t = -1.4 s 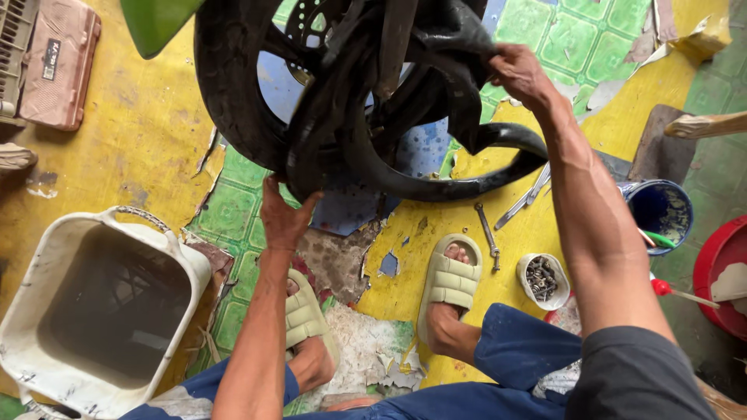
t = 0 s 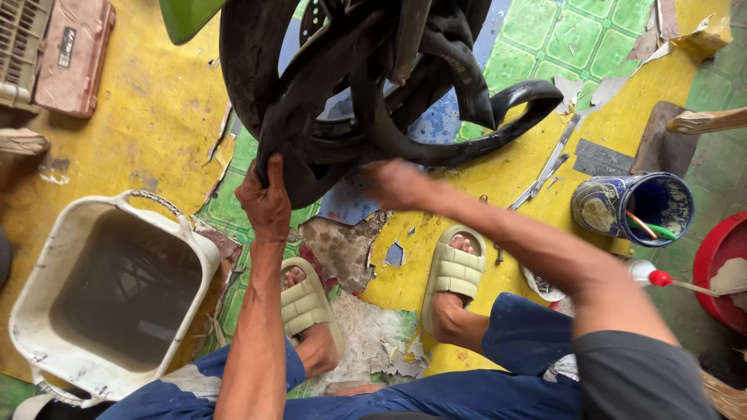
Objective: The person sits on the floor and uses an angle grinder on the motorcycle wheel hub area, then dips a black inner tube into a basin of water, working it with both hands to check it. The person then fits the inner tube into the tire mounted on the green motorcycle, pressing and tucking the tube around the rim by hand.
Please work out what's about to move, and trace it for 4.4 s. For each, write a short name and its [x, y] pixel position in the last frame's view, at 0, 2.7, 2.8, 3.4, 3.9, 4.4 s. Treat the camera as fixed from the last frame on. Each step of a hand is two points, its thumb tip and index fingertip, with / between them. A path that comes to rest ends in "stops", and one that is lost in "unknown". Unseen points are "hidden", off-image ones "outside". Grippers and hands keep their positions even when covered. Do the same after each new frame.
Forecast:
black rubber inner tube: [306, 99] [328, 40] [325, 44] [302, 87] [269, 112] [278, 143]
left hand: [275, 157]/[277, 170] [288, 80]/[272, 72] [287, 82]/[273, 76] [272, 68]/[262, 96] [249, 60]/[252, 40] [234, 53]/[242, 44]
right hand: [375, 194]/[370, 170] [463, 0]/outside [459, 16]/[467, 7] [353, 198]/[349, 172] [376, 199]/[368, 183] [414, 173]/[397, 145]

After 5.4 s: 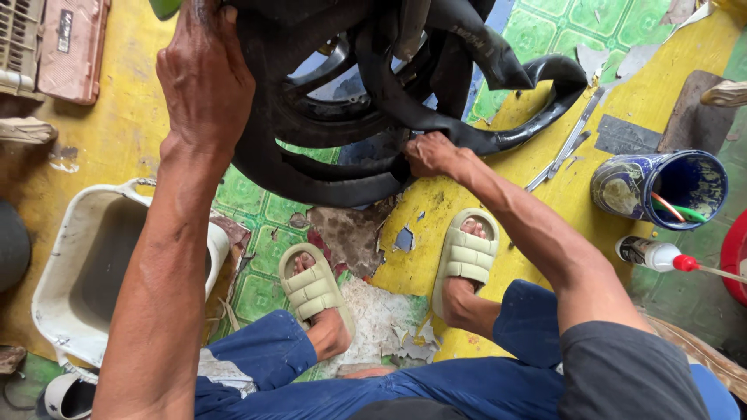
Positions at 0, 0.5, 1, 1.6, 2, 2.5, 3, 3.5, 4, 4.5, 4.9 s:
black rubber inner tube: [266, 128] [267, 125] [299, 30] [317, 0] outside outside [330, 15] [325, 30] [319, 45] [303, 25] [295, 26]
left hand: [222, 15]/[224, 5] [222, 10]/outside [230, 42]/[227, 28] outside/[263, 3] outside outside outside [323, 67]/[287, 39] [297, 136]/[289, 135] [244, 91]/[229, 90] [245, 62]/[218, 48]
right hand: [414, 163]/[416, 160] [409, 166]/[409, 163] [390, 169]/[390, 161] [457, 1]/outside outside [484, 26]/outside outside outside outside unknown

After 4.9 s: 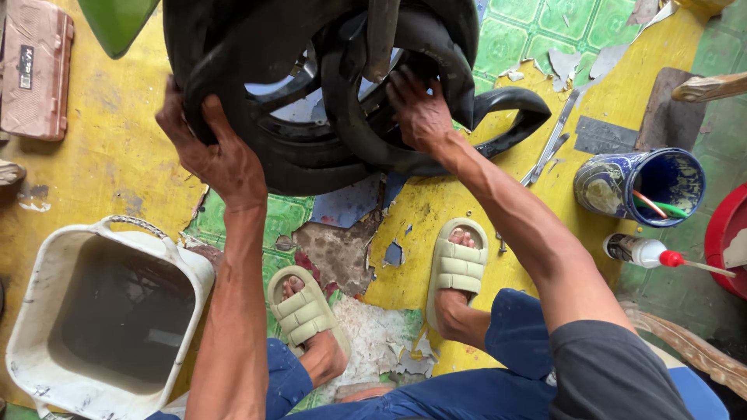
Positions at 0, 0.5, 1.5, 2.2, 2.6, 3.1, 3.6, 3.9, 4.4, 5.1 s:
black rubber inner tube: [263, 52] [266, 136] [229, 137] [234, 157] [245, 156] [247, 142] [259, 67] [248, 77] [245, 90] [248, 90]
left hand: [210, 95]/[181, 83] [219, 57]/[201, 50] [204, 29]/[191, 15] [201, 4]/[202, 8] [222, 55]/[204, 32] [164, 46]/[164, 40] [304, 147]/[262, 83] [282, 156]/[272, 142] [285, 181]/[280, 161] [307, 157]/[306, 132]
right hand: [396, 118]/[388, 86] [376, 187]/[365, 170] [369, 195]/[361, 183] [324, 166]/[317, 148] [353, 146]/[344, 135] [363, 133]/[362, 118] [368, 136]/[355, 120] [370, 135]/[352, 121] [355, 134]/[359, 124] [339, 135]/[357, 127]

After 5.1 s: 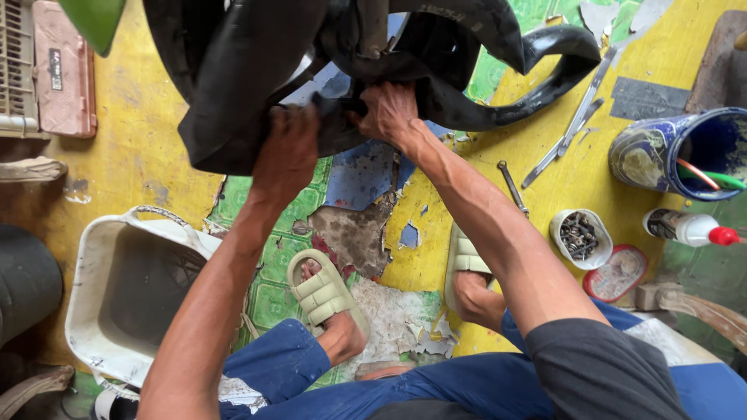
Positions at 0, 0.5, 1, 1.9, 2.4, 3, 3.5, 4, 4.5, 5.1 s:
black rubber inner tube: [251, 76] [232, 78] [261, 78] [265, 99] [262, 75] [261, 76] [265, 75] [261, 74] [258, 90] [273, 103]
left hand: [313, 141]/[310, 115] [290, 137]/[292, 118] [316, 159]/[293, 121] [345, 179]/[341, 169] [294, 143]/[294, 117] [297, 141]/[295, 129] [298, 129]/[298, 131] [286, 147]/[297, 114] [222, 97]/[207, 76] [218, 30]/[216, 20]
right hand: [348, 116]/[367, 106] [340, 120]/[368, 107] [342, 121]/[364, 108] [345, 105]/[351, 101] [346, 122]/[351, 112] [373, 120]/[349, 109] [356, 124]/[357, 113] [352, 120]/[361, 115] [354, 122]/[338, 99] [350, 135]/[348, 117]

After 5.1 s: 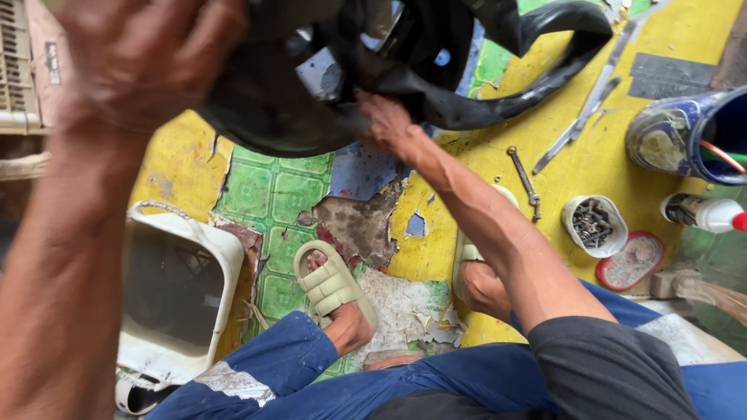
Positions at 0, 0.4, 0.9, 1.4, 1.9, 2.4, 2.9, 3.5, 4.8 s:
black rubber inner tube: [268, 93] [269, 83] [244, 77] [274, 46] [268, 46] [280, 43] [286, 44] [294, 43] [300, 53]
left hand: [201, 19]/[198, 7] [225, 78]/[213, 58] [193, 57]/[180, 60] [267, 92]/[217, 62] [273, 124]/[308, 102] [287, 117]/[288, 101] [289, 134]/[287, 113] [305, 152]/[302, 116] [324, 138]/[323, 122]
right hand: [352, 123]/[349, 104] [390, 93]/[383, 64] [388, 108]/[371, 83] [348, 102]/[371, 91] [358, 96]/[370, 89] [370, 106]/[361, 96] [362, 98]/[369, 98] [373, 112]/[365, 93] [357, 102]/[345, 92]

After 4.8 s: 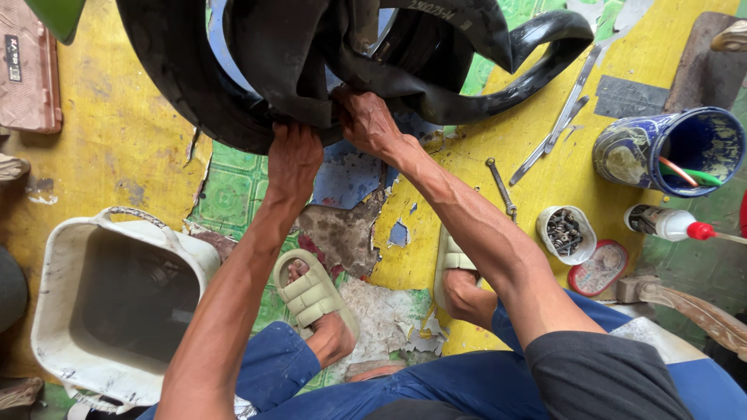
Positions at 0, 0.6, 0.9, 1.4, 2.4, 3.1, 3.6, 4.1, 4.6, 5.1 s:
black rubber inner tube: [286, 58] [287, 61] [288, 72] [290, 57] [285, 75] [302, 80] [303, 76] [303, 73] [302, 76] [286, 72]
motorcycle wheel with black tire: [294, 41] [297, 37] [294, 43] [288, 26] [284, 50] [290, 57] stops
left hand: [308, 145]/[307, 129] [315, 160]/[321, 133] [312, 149]/[319, 126] [291, 140]/[297, 126] [285, 134]/[285, 110] [321, 147]/[318, 131] [317, 162]/[318, 145] [315, 163]/[318, 138] [311, 156]/[317, 129] [275, 151]/[280, 131]
right hand: [343, 110]/[332, 99] [321, 132]/[312, 125] [326, 157]/[329, 145] [347, 167]/[333, 129] [381, 152]/[376, 121] [414, 102]/[400, 86] [383, 108]/[383, 82] [368, 93]/[366, 65] [379, 103]/[377, 77] [394, 123]/[386, 89]

